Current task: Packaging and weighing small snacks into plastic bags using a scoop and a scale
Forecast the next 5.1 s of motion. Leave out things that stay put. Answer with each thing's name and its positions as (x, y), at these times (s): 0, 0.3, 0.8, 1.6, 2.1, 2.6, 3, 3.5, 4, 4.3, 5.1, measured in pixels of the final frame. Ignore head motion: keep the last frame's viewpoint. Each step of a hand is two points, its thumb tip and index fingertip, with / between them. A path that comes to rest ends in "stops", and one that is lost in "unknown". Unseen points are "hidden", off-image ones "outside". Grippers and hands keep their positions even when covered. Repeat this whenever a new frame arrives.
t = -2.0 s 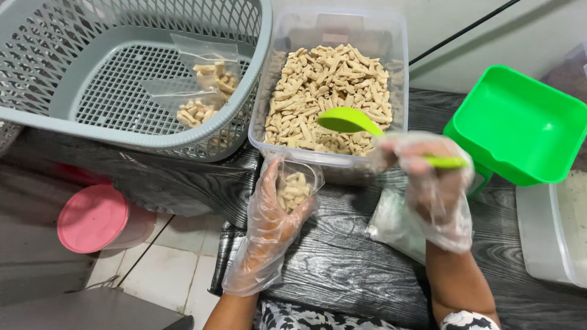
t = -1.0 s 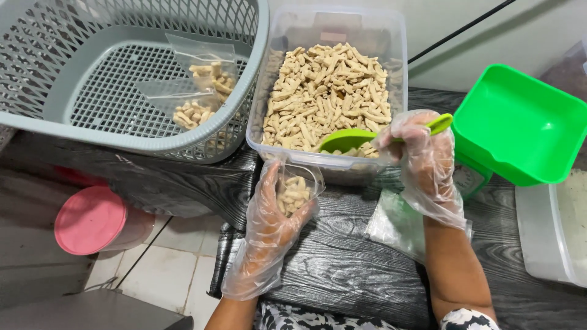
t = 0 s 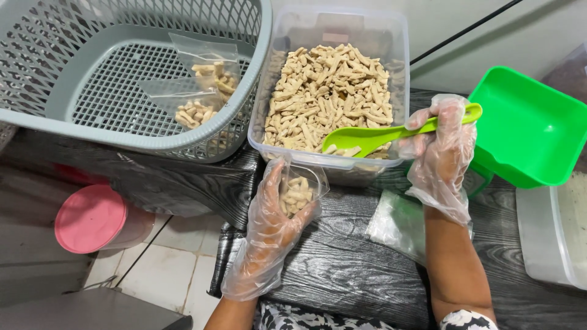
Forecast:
lime green plastic scoop: (396, 133) (393, 129) (379, 171) (404, 139) (394, 141) (398, 141) (398, 140) (393, 136) (394, 130) (401, 148) (411, 170)
left hand: (315, 203)/(278, 161) (316, 203)/(278, 161) (317, 203)/(278, 161) (326, 205)/(280, 171) (333, 208)/(282, 164) (327, 209)/(284, 167) (327, 208)/(286, 168) (326, 206)/(284, 166) stops
right hand: (446, 102)/(435, 114) (455, 102)/(446, 112) (434, 206)/(420, 186) (432, 163)/(422, 160) (397, 133)/(393, 156) (429, 115)/(411, 137) (437, 111)/(419, 128) (445, 109)/(429, 118) (462, 110)/(445, 115) (476, 151)/(461, 138) (457, 211)/(434, 199)

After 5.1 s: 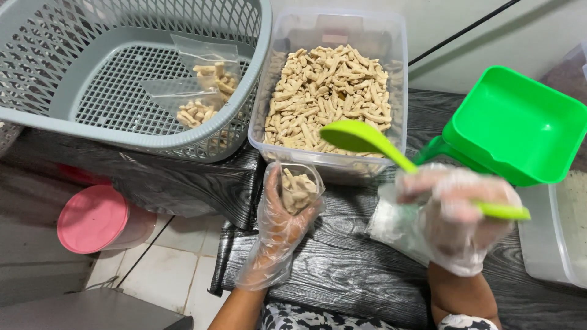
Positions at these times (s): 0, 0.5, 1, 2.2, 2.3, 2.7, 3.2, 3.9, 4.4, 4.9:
lime green plastic scoop: (408, 166) (384, 141) (384, 137) (397, 131) (398, 129) (405, 144) (367, 196) (349, 137) (359, 133) (359, 133)
clear plastic snack bag: (298, 190) (304, 191) (309, 196) (309, 199) (309, 199) (309, 200) (310, 201) (303, 201) (327, 202) (579, 131)
left hand: (323, 204)/(276, 164) (328, 213)/(287, 170) (322, 220)/(300, 177) (321, 224)/(303, 184) (320, 224)/(306, 189) (322, 223)/(309, 189) (321, 224)/(303, 182) (322, 236)/(303, 186) (344, 238)/(328, 182) (567, 163)/(585, 117)
right hand: (454, 206)/(432, 194) (405, 125)/(390, 145) (416, 115)/(405, 130) (449, 103)/(440, 113) (461, 103)/(449, 115) (475, 132)/(467, 135) (405, 222)/(400, 224) (341, 171)/(340, 162) (378, 220)/(381, 190) outside

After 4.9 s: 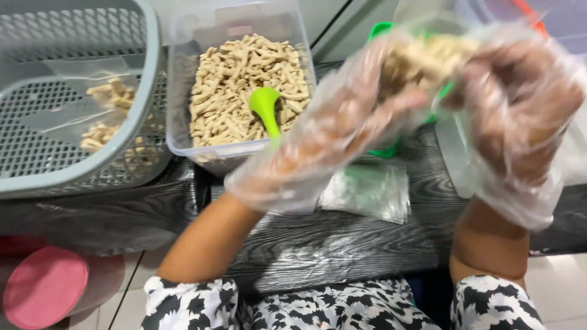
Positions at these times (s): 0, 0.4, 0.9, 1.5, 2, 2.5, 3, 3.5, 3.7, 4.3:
clear plastic snack bag: (427, 60) (446, 16) (439, 29) (428, 38) (419, 39) (379, 149) (290, 203) (299, 201) (296, 201) (292, 204)
left hand: (426, 89)/(421, 46) (448, 29)/(445, 17) (430, 56)/(403, 10) (405, 68)/outside (383, 78)/outside (375, 175)/(341, 88) (301, 209)/(291, 184) (295, 198)/(291, 186) (289, 196)/(287, 190) (274, 192)/(274, 191)
right hand: (469, 56)/(469, 59) (487, 9)/(481, 21) (455, 39)/(466, 23) (504, 7)/outside (540, 16)/outside (446, 95)/(426, 114) (307, 191)/(300, 170) (317, 189)/(311, 178) (304, 189)/(301, 182) (302, 186)/(305, 180)

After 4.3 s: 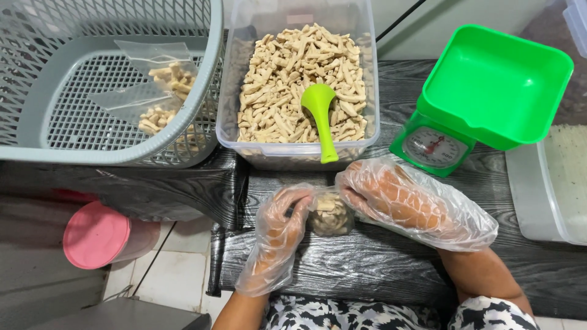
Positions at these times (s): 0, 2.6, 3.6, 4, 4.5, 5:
clear plastic snack bag: (329, 211) (173, 39) stops
clear plastic snack bag: hidden hidden (415, 205) (356, 218) (336, 211) (327, 212)
left hand: (313, 196)/(314, 195) (236, 106)/(222, 44) (397, 227)/(410, 184) (346, 252)/(329, 188) (372, 253)/(317, 183) (353, 232)/(320, 184)
right hand: (344, 195)/(348, 189) (322, 130)/(298, 85) (431, 177)/(429, 148) (390, 197)/(384, 152) (343, 205)/(341, 190) (354, 203)/(350, 207)

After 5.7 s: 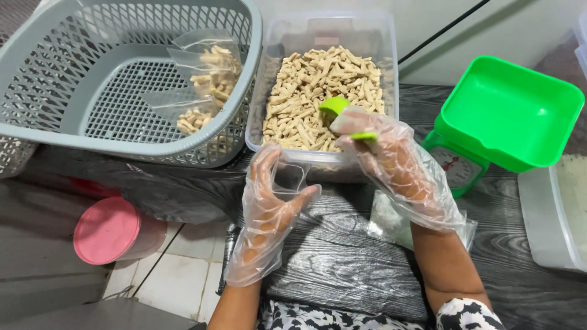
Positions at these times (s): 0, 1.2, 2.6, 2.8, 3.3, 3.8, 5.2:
lime green plastic scoop: (349, 121) (361, 127) (383, 115) (388, 119) (353, 162) (374, 105) (391, 118)
clear plastic snack bag: (290, 179) (297, 173) stops
left hand: (318, 190)/(278, 150) (325, 179)/(290, 141) (325, 178)/(292, 144) (323, 175)/(292, 144) (324, 174)/(280, 140) (328, 179)/(291, 144) (324, 175)/(289, 141)
right hand: (347, 138)/(337, 119) (366, 121)/(357, 125) (424, 85)/(426, 90) (435, 96)/(432, 108) (382, 201)/(369, 197) (365, 118)/(369, 112) (442, 104)/(435, 101)

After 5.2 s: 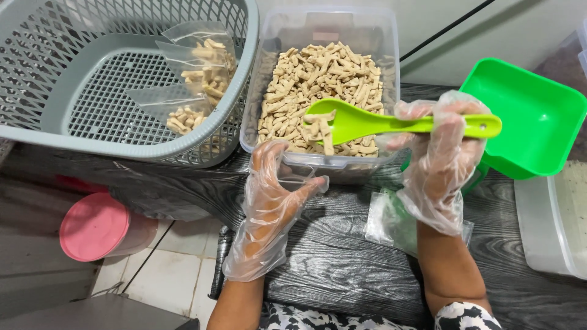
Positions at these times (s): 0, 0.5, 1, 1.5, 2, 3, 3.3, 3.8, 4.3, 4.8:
lime green plastic scoop: (394, 124) (361, 171) (368, 120) (359, 130) (379, 124) (360, 167) (348, 178) (386, 132) (373, 133) (397, 126)
left hand: (323, 181)/(287, 144) (322, 178)/(282, 143) (328, 181)/(288, 148) (326, 181)/(287, 148) (326, 182)/(288, 148) (325, 183)/(280, 142) (322, 181)/(274, 139) (325, 183)/(284, 143) stops
right hand: (451, 114)/(442, 109) (392, 208)/(395, 196) (380, 142)/(371, 134) (382, 118)/(371, 129) (418, 95)/(408, 110) (404, 205)/(397, 187) (379, 230)/(380, 229) (384, 122)/(381, 130) (382, 112)/(369, 132) (434, 93)/(418, 109)

